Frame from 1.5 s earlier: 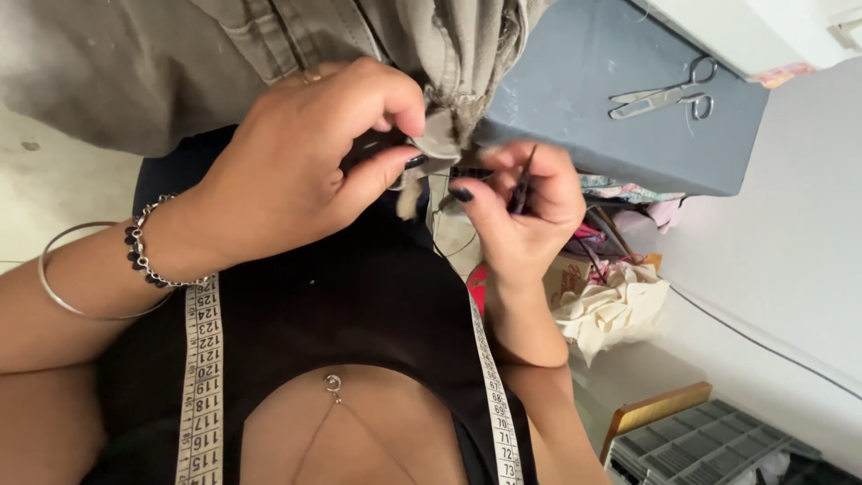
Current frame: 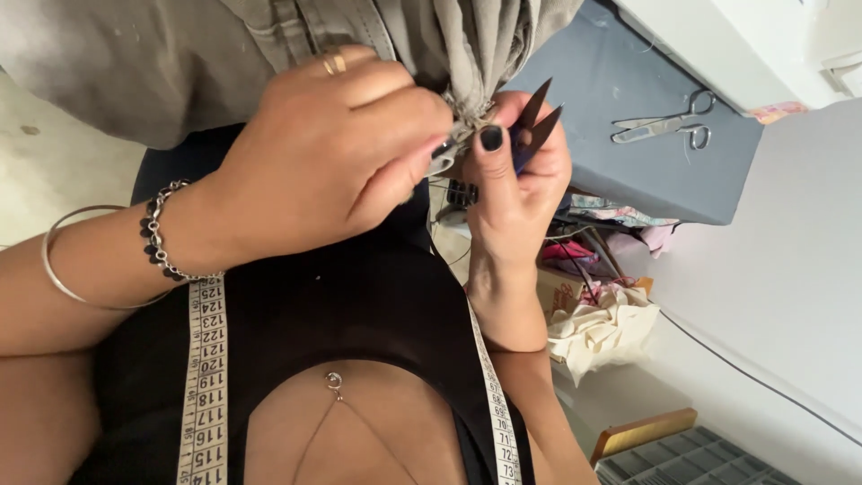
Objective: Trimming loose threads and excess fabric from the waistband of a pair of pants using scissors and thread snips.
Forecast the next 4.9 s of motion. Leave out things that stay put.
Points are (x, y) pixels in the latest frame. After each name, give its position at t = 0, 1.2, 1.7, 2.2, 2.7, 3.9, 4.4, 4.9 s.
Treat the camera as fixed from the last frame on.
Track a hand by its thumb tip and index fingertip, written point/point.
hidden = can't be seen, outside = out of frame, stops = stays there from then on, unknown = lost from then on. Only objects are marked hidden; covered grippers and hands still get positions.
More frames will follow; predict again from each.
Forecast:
khaki pants: (303, 34) (282, 57) (270, 42) (284, 45) (297, 43) (305, 35) (286, 15) (292, 16)
blue-handled thread snips: (531, 132) (471, 193) (468, 187) (467, 176) (472, 163) (454, 145) (449, 158) (435, 135)
left hand: (423, 134)/(420, 140) (401, 132)/(389, 158) (401, 142)/(397, 155) (402, 137)/(399, 146) (413, 123)/(408, 137) (390, 92)/(385, 121) (397, 120)/(399, 137) (400, 117)/(413, 116)
right hand: (484, 128)/(491, 125) (479, 179)/(454, 210) (478, 182)/(449, 205) (478, 170)/(451, 207) (486, 159)/(463, 204) (464, 144)/(470, 203) (464, 146)/(427, 181) (450, 135)/(426, 169)

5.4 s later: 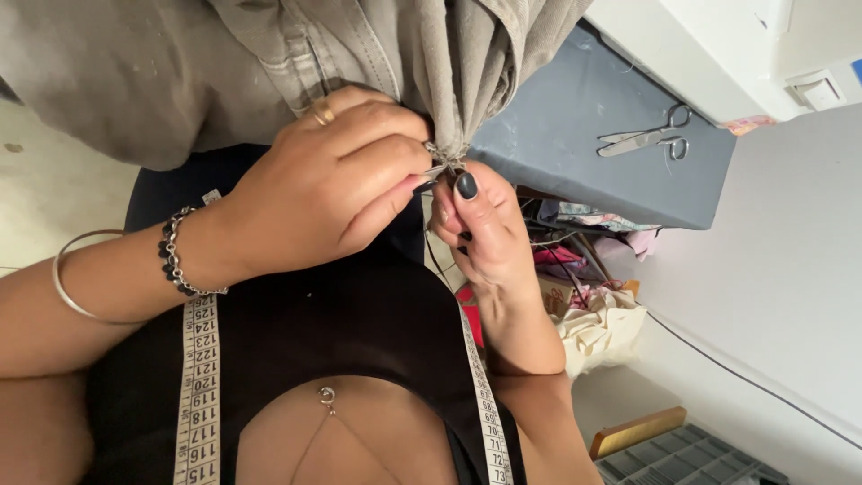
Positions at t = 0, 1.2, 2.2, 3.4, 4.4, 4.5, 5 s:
khaki pants: (296, 57) (309, 69) (328, 64) (309, 60) (301, 54) stops
blue-handled thread snips: (454, 182) (533, 167) (535, 179) (536, 167) (533, 155) (536, 162) (543, 165)
left hand: (415, 163)/(416, 168) (459, 140)/(481, 99) (487, 134)/(470, 150) (477, 130)/(435, 151) (446, 166)/(414, 141) (446, 174)/(397, 168) (467, 158)/(443, 206)
right hand: (464, 181)/(451, 217) (497, 156)/(545, 123) (478, 169)/(534, 121) (506, 161)/(519, 128) (494, 157)/(492, 140) (497, 160)/(495, 143) (497, 157)/(521, 139)

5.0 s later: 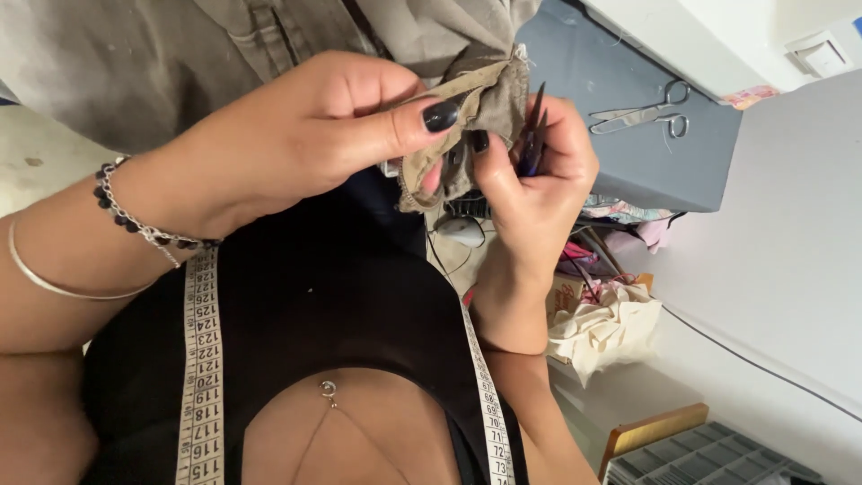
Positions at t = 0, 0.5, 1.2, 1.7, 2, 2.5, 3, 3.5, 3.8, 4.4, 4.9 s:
khaki pants: (283, 34) (314, 36) (310, 60) (288, 60) (257, 63) (182, 75) (211, 65) (256, 48) (281, 65) stops
blue-handled thread snips: (533, 137) (524, 140) (500, 220) (461, 173) (449, 149) (447, 142) (451, 150) (519, 116) (508, 140) (431, 177) (427, 171)
left hand: (449, 124)/(428, 175) (359, 161)/(303, 172) (449, 184)/(375, 193) (389, 123)/(373, 189) (406, 170)/(337, 98) (359, 89)/(357, 84) (383, 107)/(368, 106) (393, 122)/(380, 123) (399, 145)/(384, 161) (392, 145)/(368, 164) (390, 142)/(372, 165)
right hand: (486, 132)/(510, 113) (482, 151)/(483, 136) (463, 191)/(473, 189) (421, 165)/(432, 140) (404, 151)/(430, 126) (409, 131)/(436, 100) (401, 142)/(441, 120) (465, 131)/(484, 125) (469, 138)/(489, 126) (439, 193)/(418, 199) (433, 183)/(413, 196)

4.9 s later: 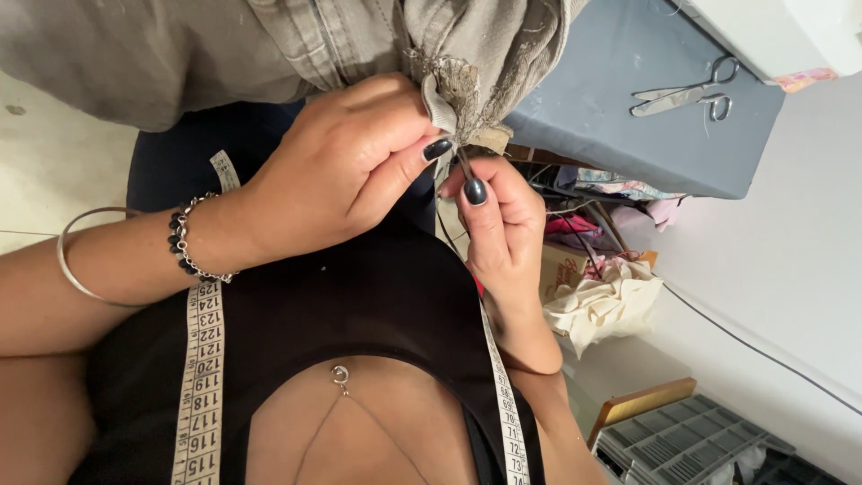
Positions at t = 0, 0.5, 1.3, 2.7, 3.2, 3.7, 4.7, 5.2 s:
khaki pants: (310, 47) (317, 46) (326, 45) (328, 41) (318, 29) stops
blue-handled thread snips: (466, 166) (468, 165) (468, 169) (511, 208) (494, 176) (506, 153) (464, 161) (462, 158)
left hand: (431, 134)/(408, 159) (431, 133)/(405, 159) (440, 143)/(413, 164) (425, 147)/(415, 151) (448, 156)/(414, 140) (426, 150)/(430, 142) (428, 142)/(404, 160) (428, 147)/(395, 161)
right hand: (475, 182)/(447, 190) (476, 178)/(448, 191) (477, 179)/(449, 202) (481, 196)/(467, 191) (486, 134)/(477, 112) (494, 118)/(485, 103) (476, 174)/(445, 186) (468, 167)/(452, 186)

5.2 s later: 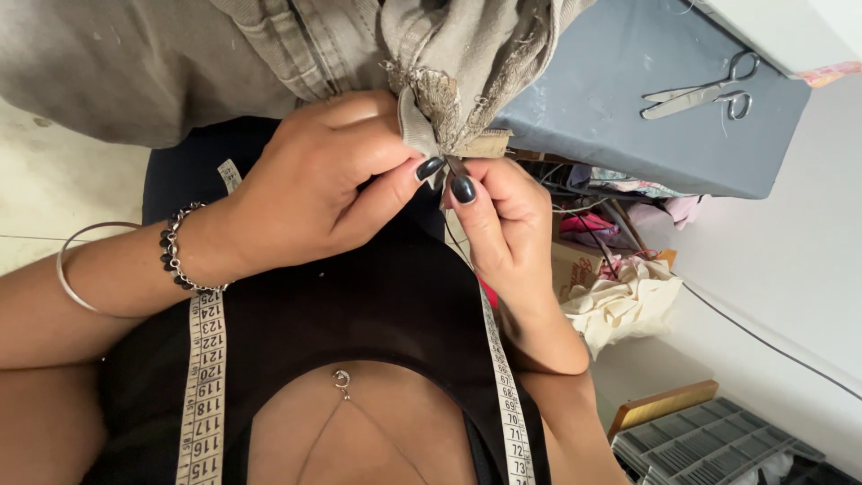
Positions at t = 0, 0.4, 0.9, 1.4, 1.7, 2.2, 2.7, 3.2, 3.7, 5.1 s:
khaki pants: (310, 51) (312, 52) (308, 50) (303, 42) (301, 40) (303, 35) (287, 54) (288, 54) (285, 35) (316, 56)
blue-handled thread snips: (457, 170) (458, 172) (457, 171) (453, 165) (460, 162) (442, 155) (476, 181) (504, 158) (518, 120) (509, 117)
left hand: (419, 162)/(388, 176) (420, 164)/(392, 177) (416, 164)/(390, 173) (407, 164)/(400, 162) (404, 156)/(392, 159) (428, 160)/(379, 156) (410, 152)/(346, 181) (413, 154)/(363, 175) (407, 120)/(398, 121) (435, 145)/(416, 142)
right hand: (462, 180)/(449, 198) (464, 177)/(461, 217) (462, 180)/(448, 202) (458, 175)/(438, 181) (449, 170)/(446, 173) (458, 174)/(437, 178) (476, 198)/(465, 209) (460, 135)/(479, 101) (475, 115)/(491, 97) (475, 118)/(484, 98)

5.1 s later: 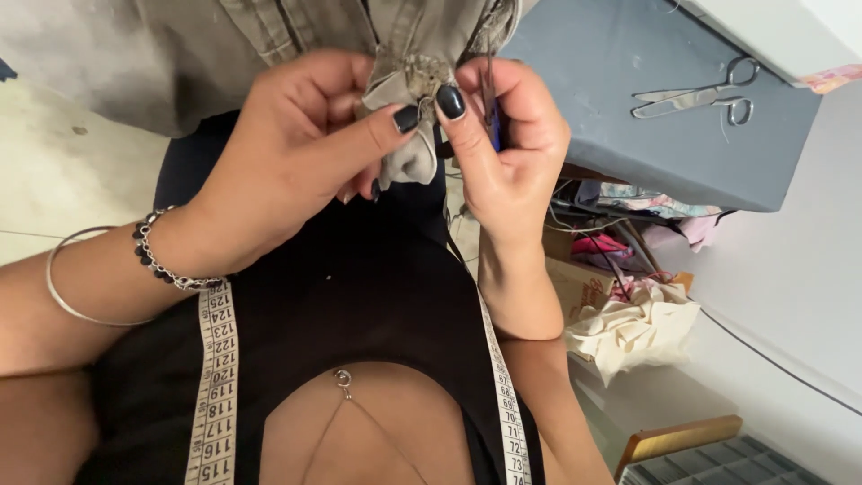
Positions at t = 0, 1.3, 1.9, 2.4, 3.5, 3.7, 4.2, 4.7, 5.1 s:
khaki pants: (296, 30) (298, 26) (385, 60) (293, 47) (320, 36) (323, 36) (319, 37) (313, 32) (284, 2)
blue-handled thread snips: (492, 105) (586, 120) (585, 56) stops
silver scissors: (699, 97) (699, 97) (704, 94) (702, 116) (516, 212) (507, 197) (482, 178) (477, 166) (470, 171)
left hand: (409, 119)/(394, 118) (405, 122)/(328, 138) (410, 127)/(393, 153) (410, 119)/(341, 144) (412, 127)/(343, 145) (414, 133)/(346, 150) (406, 128)/(336, 148) (406, 124)/(339, 137) (391, 108)/(340, 147)
right hand: (450, 96)/(462, 80) (527, 119)/(550, 78) (758, 148)/(733, 87) (732, 171)/(733, 132) (498, 285)/(523, 242) (483, 268)/(524, 226) (456, 260)/(506, 201) (449, 238)/(498, 209) (450, 252)/(494, 196)

